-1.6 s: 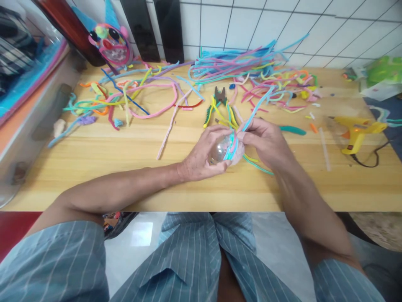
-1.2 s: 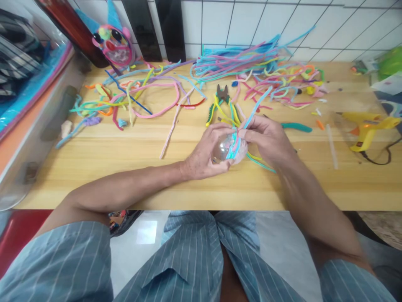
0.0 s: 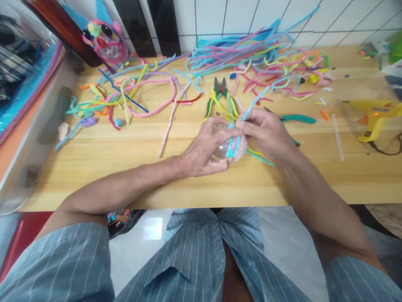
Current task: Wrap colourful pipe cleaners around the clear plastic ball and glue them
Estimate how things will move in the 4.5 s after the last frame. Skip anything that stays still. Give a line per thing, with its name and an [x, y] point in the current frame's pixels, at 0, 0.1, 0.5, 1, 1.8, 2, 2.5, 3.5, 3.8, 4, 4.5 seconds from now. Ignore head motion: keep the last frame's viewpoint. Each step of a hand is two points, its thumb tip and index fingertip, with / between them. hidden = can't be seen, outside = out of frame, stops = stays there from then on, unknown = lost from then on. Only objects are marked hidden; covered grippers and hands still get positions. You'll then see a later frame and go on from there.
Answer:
blue and pink pipe cleaner pair: [251, 107] [252, 107] [239, 108] [238, 108] [238, 107] [239, 105] [238, 104] [241, 103] [240, 103] stops
right hand: [230, 124]/[237, 127] [229, 124]/[237, 126] [235, 144]/[237, 128] [232, 145]/[237, 129] [235, 143]/[235, 128] [237, 146]/[235, 129] [235, 147]/[234, 130] [231, 142]/[235, 128] [233, 143]/[235, 127] [233, 143]/[234, 127] [233, 147]/[234, 129]

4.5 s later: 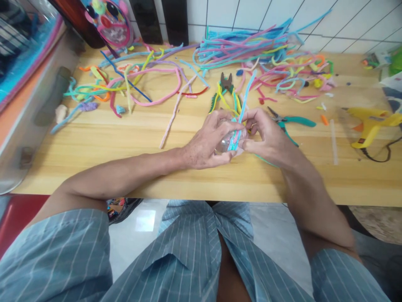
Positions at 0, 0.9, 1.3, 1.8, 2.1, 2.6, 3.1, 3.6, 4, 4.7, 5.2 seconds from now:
blue and pink pipe cleaner pair: [245, 101] [247, 103] [248, 103] [249, 104] [251, 102] [253, 103] [250, 104] [251, 105] [251, 105] [254, 108] [256, 105]
left hand: [233, 156]/[243, 129] [231, 157]/[244, 130] [231, 158]/[245, 131] [230, 157]/[245, 132] [231, 157]/[244, 130] [230, 157]/[246, 130] [230, 159]/[246, 131] [230, 159]/[245, 128] [232, 162]/[246, 128] [232, 159]/[243, 118] [239, 156]/[244, 124]
right hand: [236, 143]/[238, 125] [239, 140]/[239, 124] [239, 140]/[239, 124] [237, 139]/[241, 125] [237, 138]/[241, 124] [238, 137]/[241, 126] [236, 137]/[238, 122] [236, 135]/[236, 118] [237, 134]/[237, 118] [237, 136]/[238, 119] [235, 142]/[237, 119]

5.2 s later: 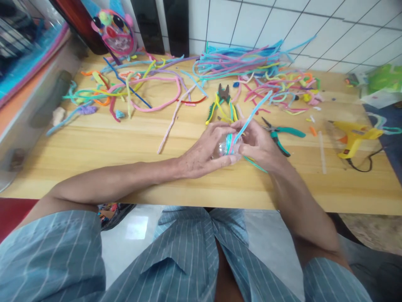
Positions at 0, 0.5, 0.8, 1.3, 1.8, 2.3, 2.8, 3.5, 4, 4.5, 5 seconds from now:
blue and pink pipe cleaner pair: [251, 117] [249, 119] [254, 120] [250, 117] [249, 120] [248, 124] [244, 125] [244, 124] [243, 124] [246, 123] [240, 118]
left hand: [234, 164]/[239, 134] [233, 163]/[239, 136] [234, 163]/[239, 136] [234, 164]/[240, 137] [233, 165]/[241, 139] [232, 168]/[240, 139] [230, 167]/[239, 135] [233, 161]/[242, 129] [234, 157]/[238, 131] [232, 158]/[239, 132] [233, 152]/[235, 129]
right hand: [231, 150]/[233, 129] [232, 140]/[236, 130] [235, 136]/[236, 139] [234, 140]/[231, 148] [235, 139]/[235, 141] [231, 140]/[233, 132] [231, 139]/[232, 132] [231, 134]/[234, 131] [231, 134]/[234, 131] [231, 133]/[234, 129] [234, 131]/[237, 129]

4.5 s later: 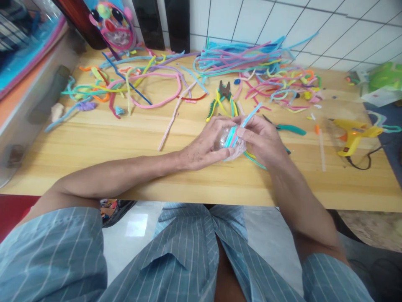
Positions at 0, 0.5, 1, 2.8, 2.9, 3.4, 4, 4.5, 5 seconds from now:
clear plastic ball wrapped in pipe cleaners: [231, 141] [230, 140] [225, 135] [227, 136] [228, 135] [229, 134] stops
blue and pink pipe cleaner pair: [247, 120] [242, 115] [232, 110] [236, 108] [237, 108] [237, 109] [240, 104] [243, 97] [253, 90]
yellow hot glue gun: [355, 135] [355, 135] [355, 135] [359, 132] [357, 131] [365, 110] [288, 132] [279, 128] [271, 130]
left hand: [233, 155]/[240, 129] [235, 148]/[237, 126] [230, 131]/[227, 119] [229, 155]/[239, 125] [227, 156]/[238, 125] [225, 152]/[238, 123] [226, 151]/[239, 120] [230, 153]/[240, 111] [230, 150]/[238, 112]
right hand: [233, 129]/[235, 126] [235, 127]/[238, 126] [225, 147]/[229, 122] [339, 129]/[368, 137] [336, 132]/[358, 136] [339, 118]/[345, 116] [273, 145]/[272, 133] [283, 132]/[271, 145] [269, 135]/[266, 145]

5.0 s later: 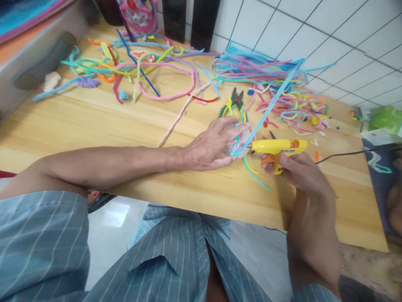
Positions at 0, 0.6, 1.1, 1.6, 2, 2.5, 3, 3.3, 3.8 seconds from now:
blue and pink pipe cleaner pair: [271, 107] [269, 112] [270, 115] [270, 115] [271, 116] [272, 116] [271, 117] [269, 115] [268, 113]

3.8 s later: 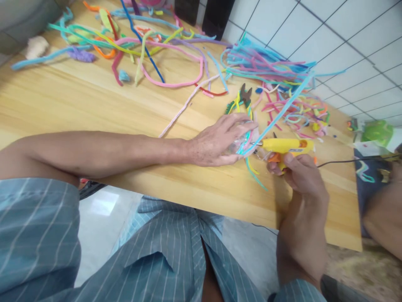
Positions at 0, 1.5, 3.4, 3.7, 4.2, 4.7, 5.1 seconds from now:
blue and pink pipe cleaner pair: [281, 113] [281, 114] [270, 112] [278, 113] [282, 118] [296, 120] [299, 120]
yellow hot glue gun: [286, 148] [283, 147] [351, 171] [352, 174] stops
right hand: [284, 154]/[274, 163] [281, 153]/[277, 164] [354, 156]/[374, 158] [285, 140]/[285, 132] [250, 138]/[253, 131] [249, 142]/[254, 138] [247, 139]/[253, 136]

